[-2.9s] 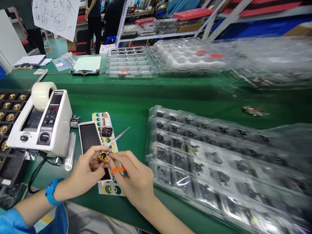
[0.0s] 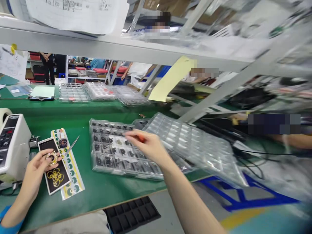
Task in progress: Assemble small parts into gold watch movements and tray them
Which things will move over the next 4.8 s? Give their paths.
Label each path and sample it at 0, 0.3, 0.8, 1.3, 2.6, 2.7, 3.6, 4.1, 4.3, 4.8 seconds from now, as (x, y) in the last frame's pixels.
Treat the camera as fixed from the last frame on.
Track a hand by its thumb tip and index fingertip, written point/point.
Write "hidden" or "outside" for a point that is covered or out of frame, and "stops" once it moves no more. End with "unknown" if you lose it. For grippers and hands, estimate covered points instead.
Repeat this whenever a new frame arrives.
orange plastic pry stick: (140, 138) (123, 131) (121, 127) (122, 129) (87, 154) (85, 155) (81, 159) (80, 159) (80, 159) (76, 156)
gold watch case: (52, 158) (51, 160) (51, 159) (58, 162) (64, 160) stops
small dark watch component: hidden hidden hidden (114, 125) (71, 160) (70, 161) (68, 163) (68, 162) (68, 163) (66, 160)
left hand: (55, 154)/(53, 151) (52, 153)/(51, 151) (52, 154)/(51, 152) (60, 159)/(61, 153) (64, 163)/(66, 152) (65, 164)/(68, 152) (68, 166)/(71, 156) (71, 163)/(70, 157) (71, 162)/(70, 157) (69, 159)/(66, 160)
right hand: (122, 135)/(122, 133) (119, 134)/(120, 134) (119, 128)/(120, 126) (114, 128)/(111, 130) (74, 157)/(75, 162) (72, 158)/(74, 163) (72, 160)/(71, 165) (72, 159)/(72, 164) (72, 159)/(72, 165) (70, 160)/(71, 161)

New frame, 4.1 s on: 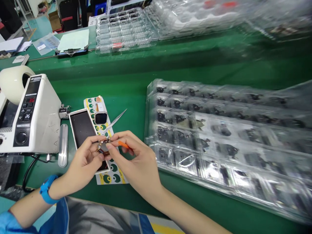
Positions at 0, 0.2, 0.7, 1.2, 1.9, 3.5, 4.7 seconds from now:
orange plastic pry stick: (125, 146) (124, 146) (118, 141) (128, 146) (117, 149) hidden (121, 167)
gold watch case: (103, 147) (103, 146) (101, 146) (97, 149) (102, 150) (104, 155) (98, 158)
small dark watch component: (104, 148) (104, 148) (101, 144) (97, 148) hidden hidden hidden
left hand: (109, 152)/(107, 141) (110, 151)/(107, 140) (106, 146)/(101, 142) (98, 150)/(94, 150) (106, 150)/(100, 153) (105, 159)/(109, 148) (101, 159)/(108, 150)
right hand: (110, 143)/(110, 151) (110, 143)/(110, 152) (106, 144)/(108, 146) (108, 146)/(106, 143) (104, 148)/(104, 156) unknown

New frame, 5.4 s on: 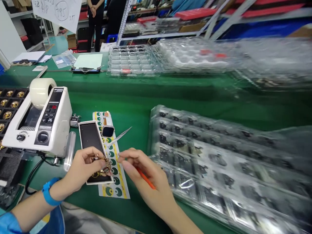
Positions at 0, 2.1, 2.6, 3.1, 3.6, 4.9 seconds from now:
orange plastic pry stick: (144, 177) (146, 169) (148, 158) (151, 163) (148, 163) (130, 108)
gold watch case: (102, 163) (116, 165) (134, 165) (136, 165) (132, 163) (129, 118)
left hand: (114, 163)/(103, 162) (41, 162)/(42, 175) (124, 158)/(111, 168) (123, 160)/(110, 171) (116, 158)/(110, 168) (36, 182)/(44, 183)
right hand: (123, 161)/(117, 161) (124, 166)/(118, 170) (132, 160)/(132, 169) (135, 163)/(135, 175) (135, 162)/(133, 175) (132, 113)/(135, 121)

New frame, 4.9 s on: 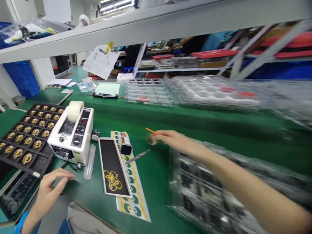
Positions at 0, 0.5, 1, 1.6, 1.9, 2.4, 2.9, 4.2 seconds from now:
orange plastic pry stick: (152, 131) (145, 135) (204, 170) (183, 198) (156, 201) (189, 203) (184, 201) (151, 196)
gold watch case: (152, 139) (245, 139) stops
gold watch case: hidden (45, 134) (70, 142) (130, 160) (129, 159) (132, 167) (135, 165) (128, 172)
thin yellow ring: hidden hidden hidden (129, 161) (128, 158) (132, 166) (135, 165) (129, 172)
left hand: (67, 175)/(73, 178) (48, 132)/(46, 133) unknown
right hand: (155, 136)/(158, 144) (136, 136)/(138, 139) (191, 157)/(173, 170) (157, 184)/(144, 180) (148, 198)/(131, 186) (164, 188)/(156, 174) (153, 179)/(150, 179) (140, 176)/(137, 175)

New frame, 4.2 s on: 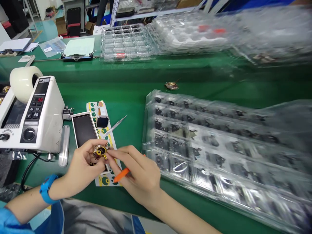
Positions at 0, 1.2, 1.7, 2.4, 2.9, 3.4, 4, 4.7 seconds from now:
orange plastic pry stick: (121, 175) (123, 162) (119, 168) (272, 110) (251, 129) (208, 147) (130, 181) (146, 148)
gold watch case: (99, 152) (103, 154) (85, 133) (86, 140) (94, 146) (101, 153) (104, 155) (108, 150)
thin yellow ring: (100, 152) hidden (97, 162) hidden hidden hidden hidden hidden
left hand: (107, 160)/(108, 144) (104, 160)/(112, 143) (91, 140)/(89, 125) (86, 140)/(87, 130) (100, 148)/(100, 138) (109, 157)/(112, 151) (110, 153)/(103, 171) (110, 157)/(111, 139)
right hand: (111, 154)/(108, 155) (111, 148)/(109, 152) (105, 159)/(112, 169) (246, 114)/(241, 119) (236, 128)/(256, 137) unknown

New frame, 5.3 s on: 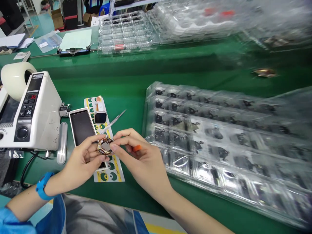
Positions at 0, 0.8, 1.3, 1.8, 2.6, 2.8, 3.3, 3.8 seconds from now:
orange plastic pry stick: (137, 148) (125, 156) (122, 153) (130, 164) (126, 166) (126, 165) (138, 163) (125, 167)
gold watch case: (105, 146) (103, 145) (103, 149) (100, 151) (99, 153) (100, 153) (99, 154) (95, 154)
left hand: (109, 157)/(107, 138) (111, 148)/(104, 142) (105, 153)/(105, 152) (110, 151)/(97, 148) (105, 155)/(106, 148) (104, 154)/(106, 148) (108, 151)/(97, 150) (112, 156)/(100, 154)
right hand: (111, 144)/(109, 151) (110, 145)/(110, 147) (109, 146)/(111, 154) (109, 151)/(107, 152) (107, 152)/(104, 152) (108, 151)/(105, 152) (113, 148)/(109, 150) (106, 153)/(108, 166)

